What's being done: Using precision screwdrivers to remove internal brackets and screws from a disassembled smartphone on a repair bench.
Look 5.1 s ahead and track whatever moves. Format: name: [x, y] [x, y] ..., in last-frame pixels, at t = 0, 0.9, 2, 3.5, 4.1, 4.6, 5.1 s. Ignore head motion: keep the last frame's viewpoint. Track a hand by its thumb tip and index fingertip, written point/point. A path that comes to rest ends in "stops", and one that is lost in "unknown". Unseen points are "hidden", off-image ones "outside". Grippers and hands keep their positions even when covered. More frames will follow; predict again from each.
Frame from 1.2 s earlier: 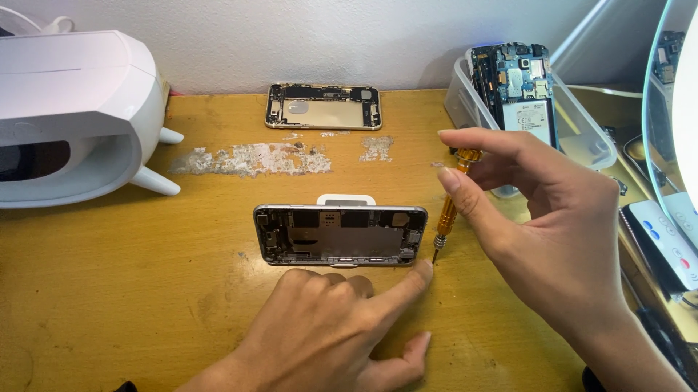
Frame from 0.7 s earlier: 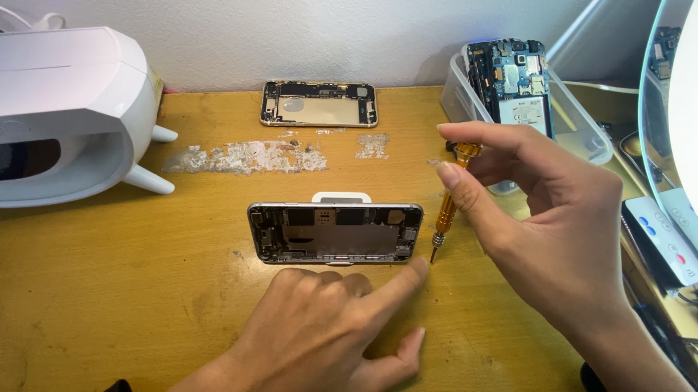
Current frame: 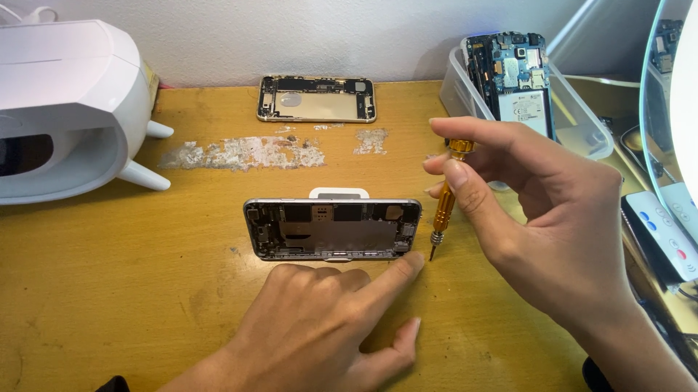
gold precision screwdriver: [446, 198] [459, 192] [472, 186] [474, 184] [420, 210] [383, 221] [377, 224]
left hand: [411, 324]/[414, 254] [435, 266]/[412, 269] [427, 268]/[401, 283] [434, 277]/[424, 279] [340, 270]/[321, 269] [326, 265]/[325, 194] [325, 260]/[331, 199]
right hand: [445, 168]/[435, 128] [459, 151]/[454, 116] [473, 142]/[470, 105] [479, 138]/[476, 103] [422, 194]/[452, 142] [387, 206]/[411, 166] [384, 206]/[407, 165]

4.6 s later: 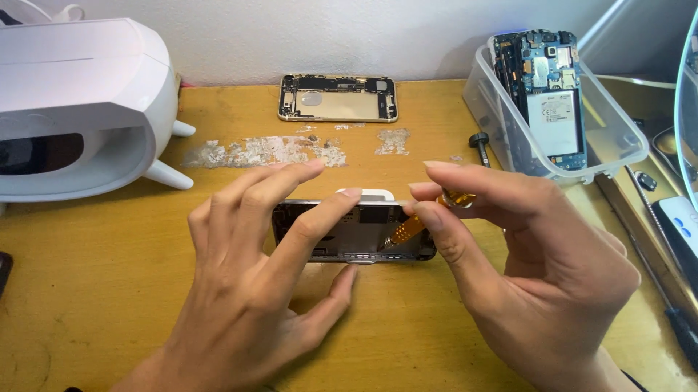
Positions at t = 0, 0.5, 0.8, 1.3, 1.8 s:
gold precision screwdriver: [414, 223] [407, 226] [408, 224] [407, 224] [401, 228]
right hand: [418, 208]/[446, 168] [414, 208]/[441, 166] [419, 206]/[443, 166] [420, 205]/[444, 166] [397, 207]/[425, 172]

